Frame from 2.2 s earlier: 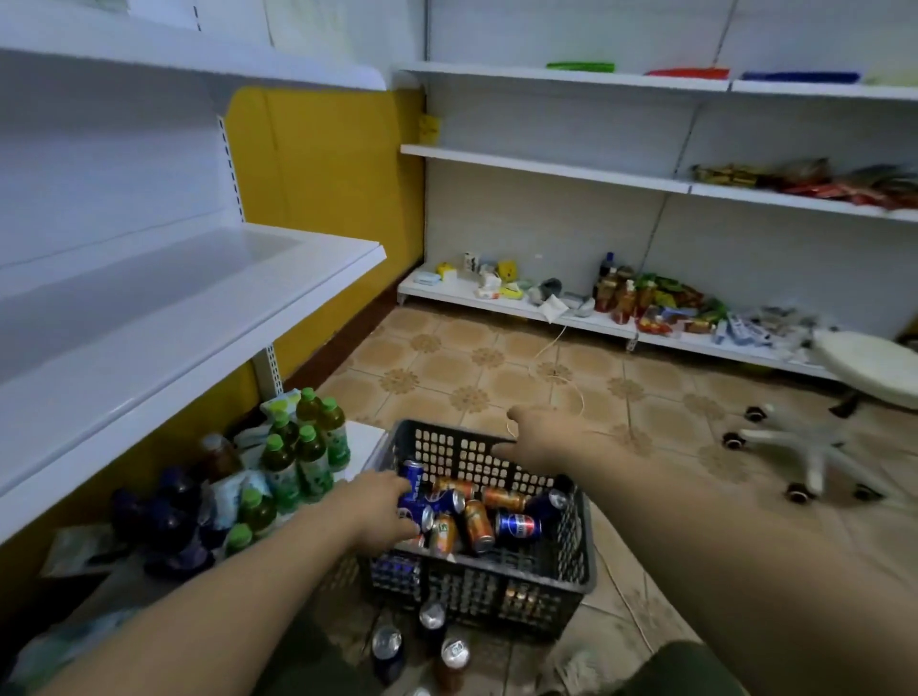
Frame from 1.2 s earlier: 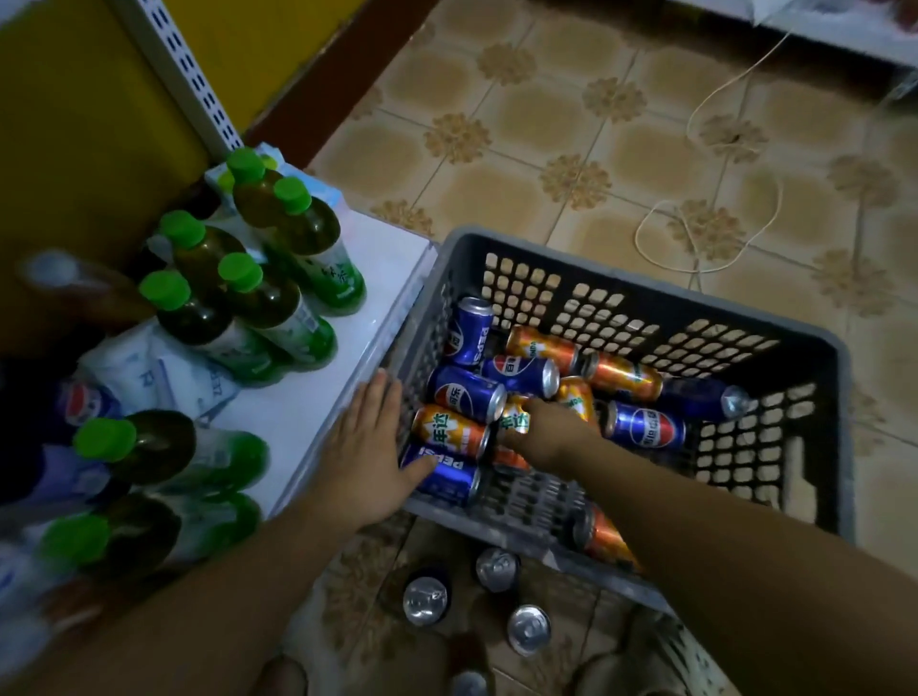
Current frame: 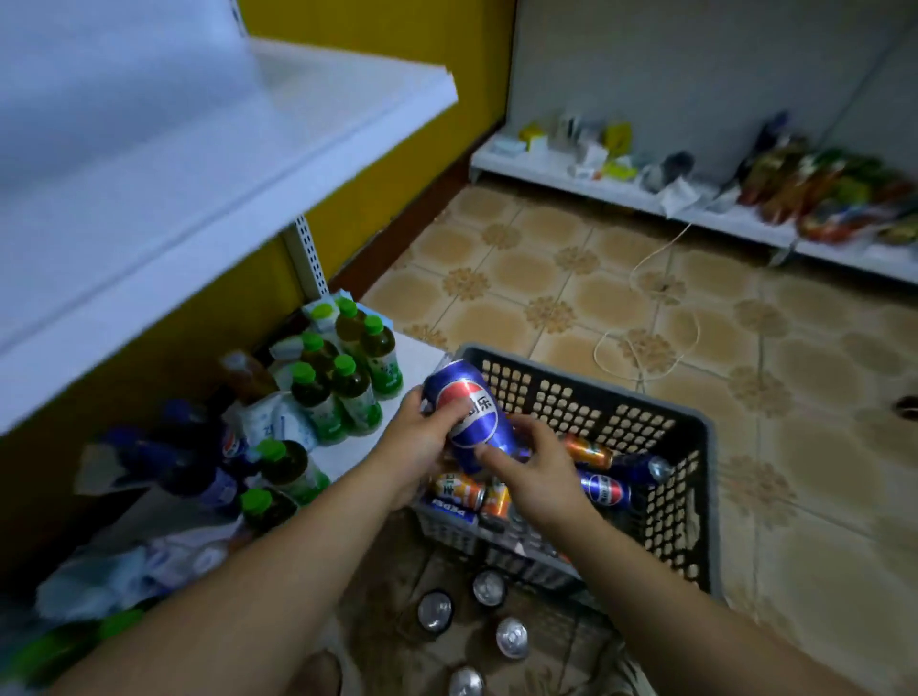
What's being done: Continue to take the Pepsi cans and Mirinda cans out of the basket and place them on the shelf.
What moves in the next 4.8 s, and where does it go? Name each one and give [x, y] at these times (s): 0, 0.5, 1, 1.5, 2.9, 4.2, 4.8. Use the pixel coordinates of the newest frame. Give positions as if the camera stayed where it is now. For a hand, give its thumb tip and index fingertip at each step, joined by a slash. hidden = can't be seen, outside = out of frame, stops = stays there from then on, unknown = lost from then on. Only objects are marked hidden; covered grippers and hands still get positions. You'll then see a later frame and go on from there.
blue Pepsi can: [469, 413] outside hidden hidden hidden hidden hidden
left hand: [469, 399]/[452, 387] outside unknown
right hand: [480, 446]/[503, 415] outside unknown

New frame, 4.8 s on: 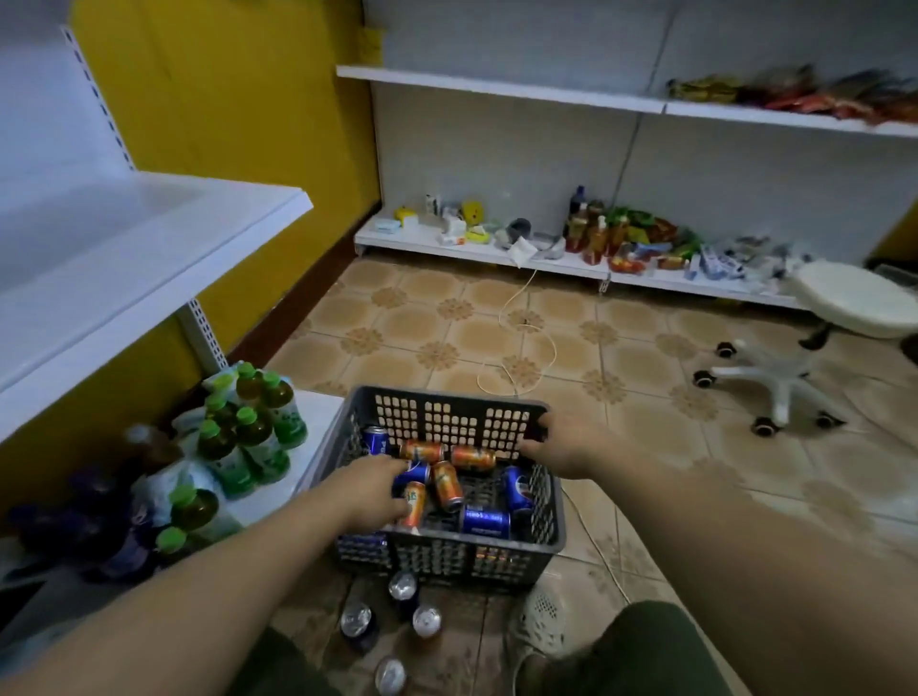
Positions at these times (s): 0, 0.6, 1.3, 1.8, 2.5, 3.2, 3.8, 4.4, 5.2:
orange Mirinda can: [412, 505] [412, 505] [408, 504] [368, 403] outside outside outside outside outside
left hand: [415, 506]/[410, 467] [365, 495]/[356, 465] [357, 503]/[350, 491] [359, 447]/[338, 422] outside outside outside outside [295, 502]/[276, 439]
right hand: [511, 442]/[534, 438] [416, 471]/[429, 467] [397, 503]/[427, 493] [359, 403]/[375, 372] outside outside outside outside [360, 384]/[393, 331]

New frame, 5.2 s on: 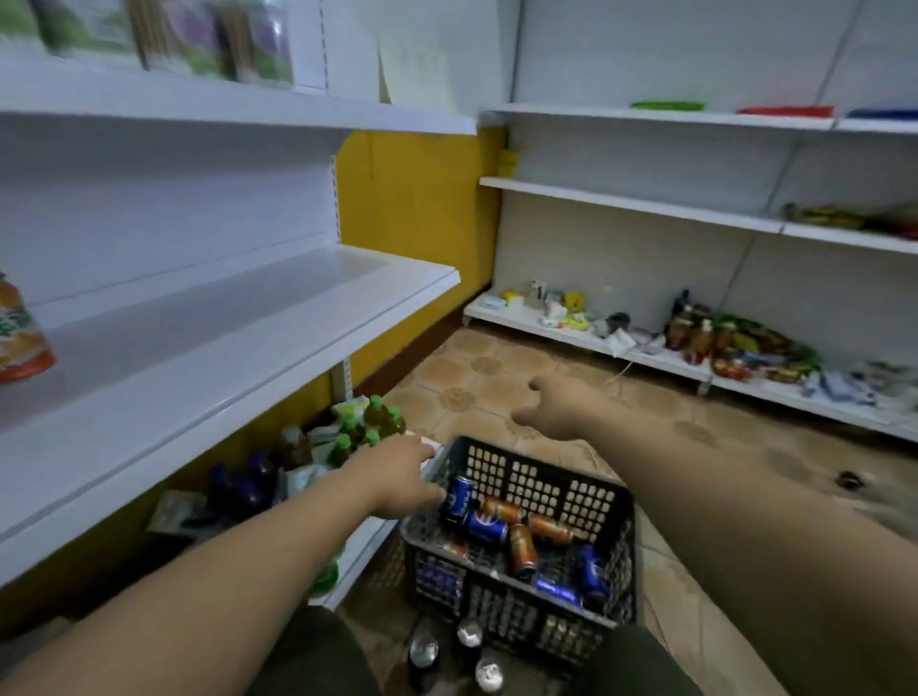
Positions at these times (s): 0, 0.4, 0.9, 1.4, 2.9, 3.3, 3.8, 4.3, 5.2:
orange Mirinda can: [453, 548] [453, 548] [453, 548] [443, 551] [254, 358] outside outside outside outside
left hand: [450, 486]/[436, 441] [484, 525]/[472, 494] [455, 523]/[436, 485] [446, 539]/[435, 517] [270, 413]/[234, 372] outside outside outside [209, 481]/[185, 437]
right hand: [506, 411]/[530, 380] [559, 477]/[576, 466] [480, 525]/[491, 521] [439, 557]/[452, 545] [223, 363]/[252, 314] outside outside outside [255, 383]/[296, 335]

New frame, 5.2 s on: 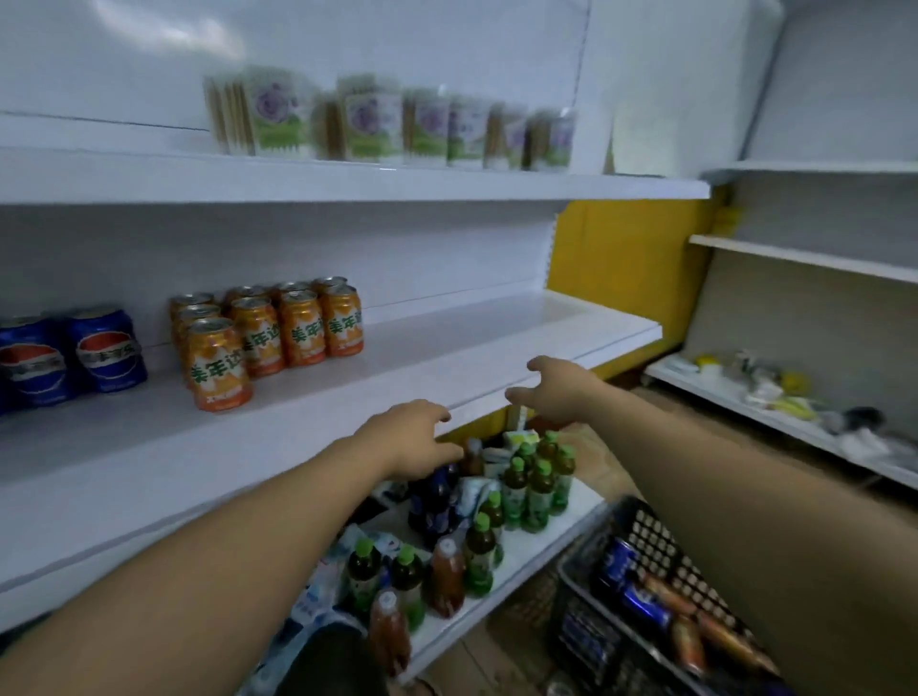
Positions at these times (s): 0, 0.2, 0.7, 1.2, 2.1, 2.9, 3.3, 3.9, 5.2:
blue Pepsi can: outside outside outside outside [714, 695] [671, 473] [584, 401] [410, 390] outside
left hand: [465, 450]/[447, 416] [605, 505]/[587, 456] [726, 648]/[710, 616] [676, 647]/[660, 623] [660, 648]/[630, 639] [648, 482]/[637, 468] [580, 395]/[565, 382] [352, 420]/[336, 401] [2, 531]/outside
right hand: [503, 387]/[530, 357] [640, 436]/[668, 410] [821, 613]/[848, 613] [755, 670]/[772, 677] outside/[716, 690] [673, 483]/[691, 464] [573, 451]/[588, 385] [388, 397]/[417, 337] outside/[3, 350]

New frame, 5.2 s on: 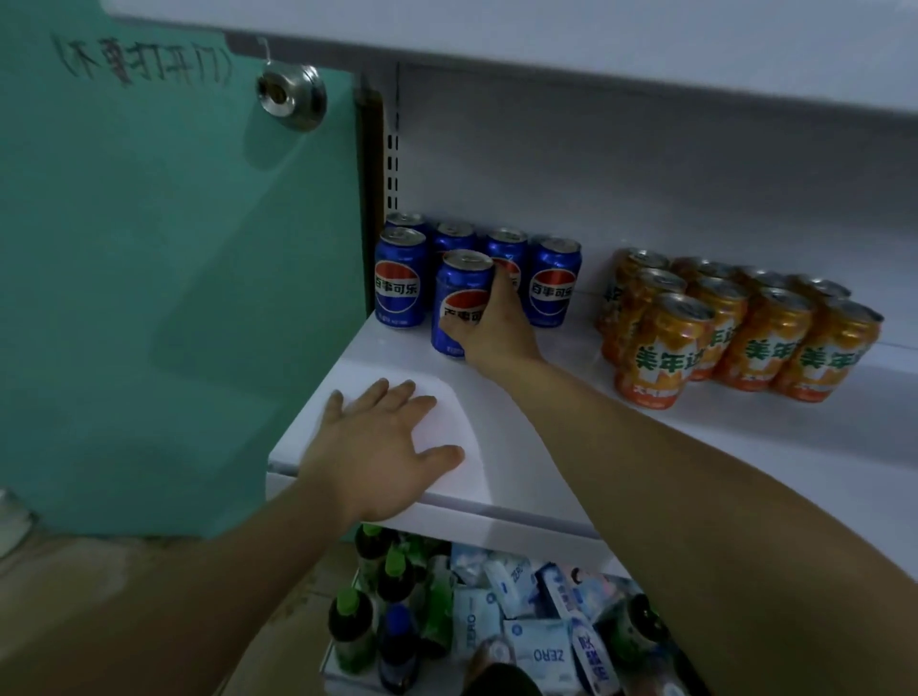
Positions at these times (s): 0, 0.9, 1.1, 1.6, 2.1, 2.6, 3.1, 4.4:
blue Pepsi can: [463, 303] [452, 282] stops
left hand: [458, 440]/[433, 382] [457, 440]/[430, 383] [543, 462]/[506, 396] outside outside outside outside outside
right hand: [441, 317]/[489, 262] [504, 341]/[540, 295] [676, 381]/[695, 343] outside outside outside outside outside

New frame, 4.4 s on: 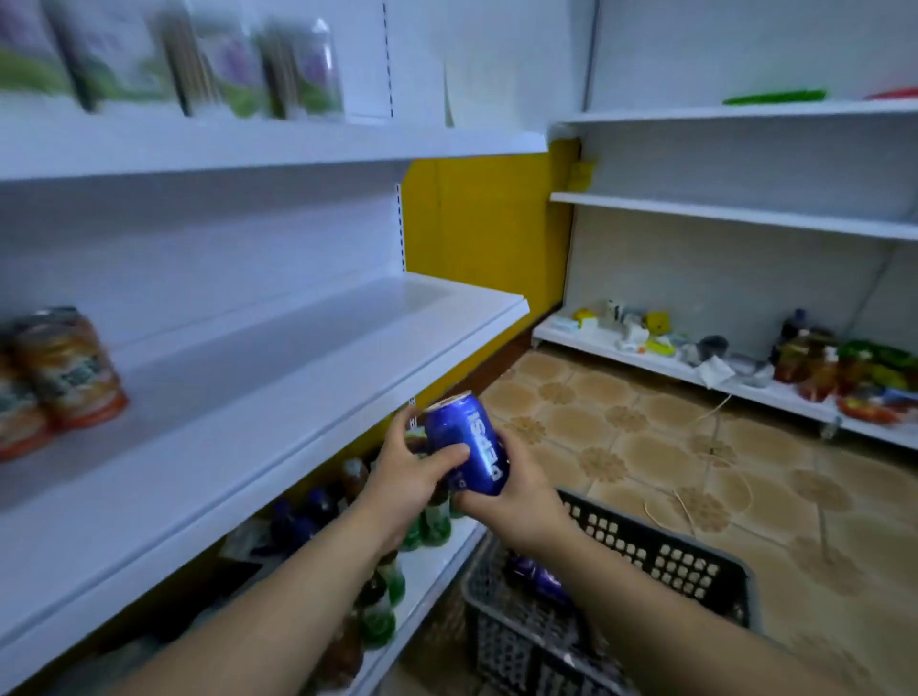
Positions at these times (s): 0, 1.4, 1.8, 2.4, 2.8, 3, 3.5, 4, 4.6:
blue Pepsi can: [468, 445] outside outside outside outside outside outside outside hidden
left hand: [474, 452]/[435, 412] outside outside outside outside outside outside outside [430, 608]/[417, 539]
right hand: [455, 504]/[468, 444] outside outside outside outside outside outside outside [482, 536]/[503, 478]

